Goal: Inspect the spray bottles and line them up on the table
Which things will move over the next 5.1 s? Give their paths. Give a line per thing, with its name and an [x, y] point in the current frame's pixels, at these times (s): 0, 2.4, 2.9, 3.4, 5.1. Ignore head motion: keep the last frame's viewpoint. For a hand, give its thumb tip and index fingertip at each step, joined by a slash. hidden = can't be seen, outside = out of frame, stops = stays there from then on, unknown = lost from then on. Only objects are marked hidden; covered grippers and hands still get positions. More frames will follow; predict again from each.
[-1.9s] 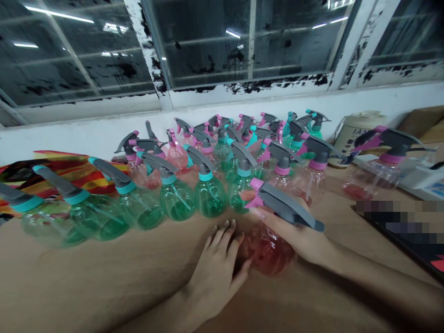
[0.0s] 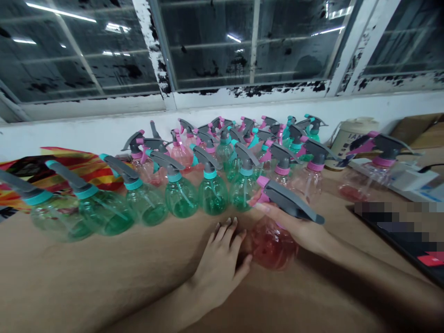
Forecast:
pink spray bottle: [275, 232] [341, 179] stops
pink spray bottle: [369, 176] [382, 161] [394, 164] hidden [229, 265]
left hand: [247, 256]/[246, 235] [244, 249]/[244, 225] [238, 246]/[242, 223] [238, 246]/[242, 222] [205, 248]/[207, 232]
right hand: [257, 206]/[257, 207] [340, 165]/[342, 167] [399, 163]/[394, 169] unknown

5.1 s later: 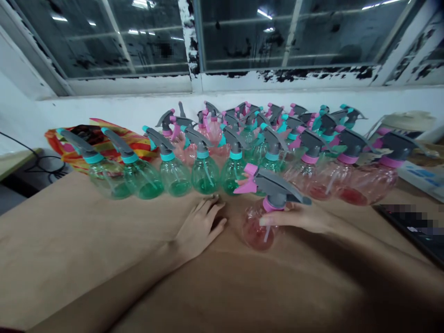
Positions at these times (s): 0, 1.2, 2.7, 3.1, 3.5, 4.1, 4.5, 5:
pink spray bottle: [266, 216] [269, 206] [271, 209] stops
left hand: [223, 219]/[225, 206] [238, 219]/[240, 204] stops
right hand: [258, 219]/[249, 185] [252, 194]/[250, 189] [256, 196]/[249, 192] [258, 198]/[246, 190] [252, 197]/[253, 196] [253, 198]/[249, 193] [254, 197]/[243, 187] [252, 195]/[258, 203]

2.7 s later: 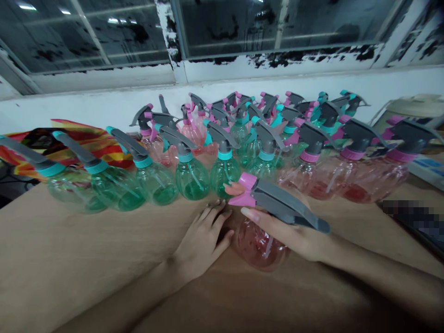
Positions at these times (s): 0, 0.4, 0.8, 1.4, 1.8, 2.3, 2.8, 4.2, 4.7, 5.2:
pink spray bottle: [266, 231] [264, 232] [264, 234] [263, 234] [262, 235] [262, 239] [260, 238] [272, 240] [302, 251] hidden
right hand: [247, 213]/[238, 207] [249, 216]/[234, 206] [242, 216]/[243, 214] [243, 217]/[239, 210] [244, 215]/[231, 202] [241, 214]/[249, 223] [244, 217]/[240, 211] [254, 249]/[252, 195] [278, 233]/[274, 214] outside/[443, 182]

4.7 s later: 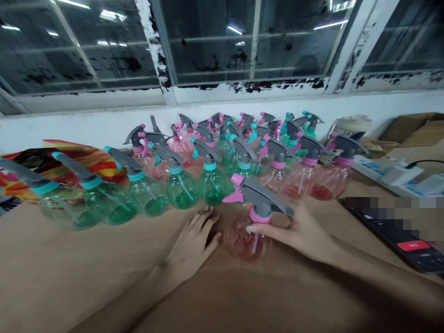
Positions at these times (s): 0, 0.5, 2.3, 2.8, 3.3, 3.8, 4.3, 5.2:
pink spray bottle: [254, 227] [363, 202] hidden hidden hidden hidden [363, 170] [363, 170]
green spray bottle: [62, 203] [62, 203] [62, 203] [69, 212] [65, 218] [91, 282] [240, 260] [275, 226]
left hand: [218, 232]/[220, 218] [218, 231]/[219, 216] [102, 234]/[107, 228] [57, 215]/[47, 210] [65, 214]/[60, 208] [106, 293]/[97, 266] [262, 290]/[234, 244] [242, 254]/[240, 225]
right hand: [253, 227]/[250, 212] [373, 196]/[364, 179] unknown

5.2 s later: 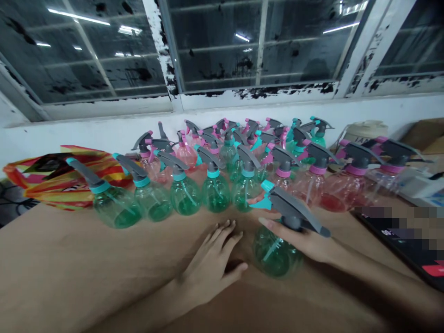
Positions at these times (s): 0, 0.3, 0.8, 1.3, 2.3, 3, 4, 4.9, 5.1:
right hand: [263, 218]/[256, 207] [267, 217]/[262, 218] [266, 219]/[253, 204] [266, 216]/[261, 215] [263, 221]/[252, 205] [264, 229]/[251, 209] [265, 223]/[259, 217] [264, 224]/[255, 208] [264, 223]/[262, 222]

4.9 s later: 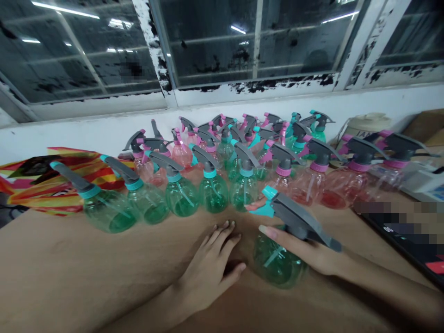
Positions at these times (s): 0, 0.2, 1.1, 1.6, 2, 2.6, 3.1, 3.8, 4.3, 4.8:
green spray bottle: [281, 248] [283, 251] [269, 255] [164, 289] [81, 304] [50, 242] [65, 222] [60, 216] stops
green spray bottle: [105, 206] [105, 206] [105, 206] [105, 206] [105, 206] [104, 220] [96, 233] [204, 275] [270, 267] [266, 251]
left hand: [242, 265]/[242, 237] [242, 265]/[243, 236] [248, 290]/[246, 239] [186, 315]/[174, 260] [88, 332]/[83, 276] [50, 252]/[38, 232] [66, 232]/[56, 214] [176, 305]/[174, 249] [284, 322]/[267, 244] [260, 302]/[252, 230]
right hand: [263, 229]/[254, 211] [264, 228]/[262, 226] [252, 238]/[245, 217] [111, 294]/[127, 249] outside/[66, 250] [66, 225]/[104, 204] [54, 240]/[92, 214] [177, 306]/[194, 238] [263, 273]/[257, 227] [258, 233]/[242, 219]

